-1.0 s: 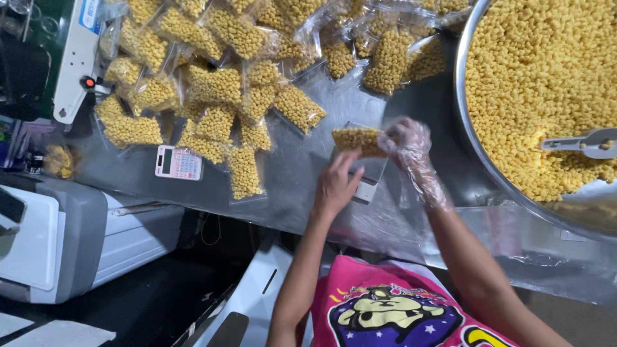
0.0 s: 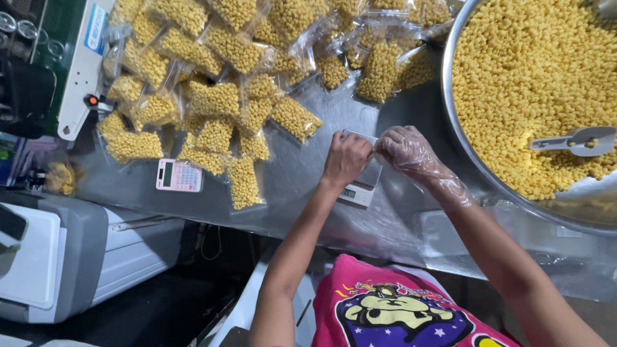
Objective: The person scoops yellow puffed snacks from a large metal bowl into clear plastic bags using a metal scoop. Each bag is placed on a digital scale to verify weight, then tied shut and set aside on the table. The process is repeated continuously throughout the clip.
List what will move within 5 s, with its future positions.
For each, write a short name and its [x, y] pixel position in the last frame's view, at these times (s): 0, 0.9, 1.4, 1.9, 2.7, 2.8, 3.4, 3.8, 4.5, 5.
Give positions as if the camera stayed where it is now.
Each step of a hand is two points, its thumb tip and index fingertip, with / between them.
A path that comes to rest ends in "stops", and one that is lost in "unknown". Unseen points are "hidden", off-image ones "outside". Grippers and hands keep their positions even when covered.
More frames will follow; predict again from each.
clear bag filled with yellow puffs: [371, 154] [370, 165] [392, 189] hidden hidden hidden hidden hidden hidden hidden
empty clear plastic bag: hidden hidden hidden hidden hidden hidden [469, 245] [454, 250] [446, 248] [443, 232]
left hand: [367, 151]/[366, 151] [361, 155]/[362, 154] [383, 168]/[389, 168] [451, 152]/[441, 147] [522, 237]/[478, 235] [524, 238]/[483, 237] [489, 237]/[484, 245] [469, 245]/[466, 239] [459, 218]/[453, 214] [440, 199]/[441, 198]
right hand: [379, 154]/[381, 149] [376, 155]/[376, 151] [434, 189]/[438, 188] [494, 270]/[499, 270] [509, 271]/[511, 271] [513, 266]/[515, 264] [498, 264]/[502, 264] [479, 239]/[482, 238] [466, 224]/[470, 225] [446, 225]/[440, 215]

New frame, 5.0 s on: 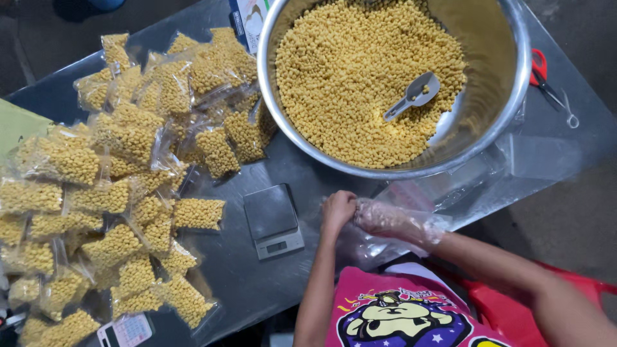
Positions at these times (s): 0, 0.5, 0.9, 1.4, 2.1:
empty clear plastic bag: [368, 227] [362, 229] [348, 225] [307, 198] [336, 123]
metal scoop: [415, 95] [415, 95] [415, 95] [415, 95] [473, 68]
left hand: [353, 200]/[355, 197] [372, 218]/[370, 210] [374, 253]/[377, 199] [324, 205]/[298, 175] [352, 143]/[320, 99]
right hand: [361, 225]/[350, 219] [341, 228]/[333, 218] [357, 242]/[341, 232] [402, 99]/[403, 97] [494, 72]/[494, 58]

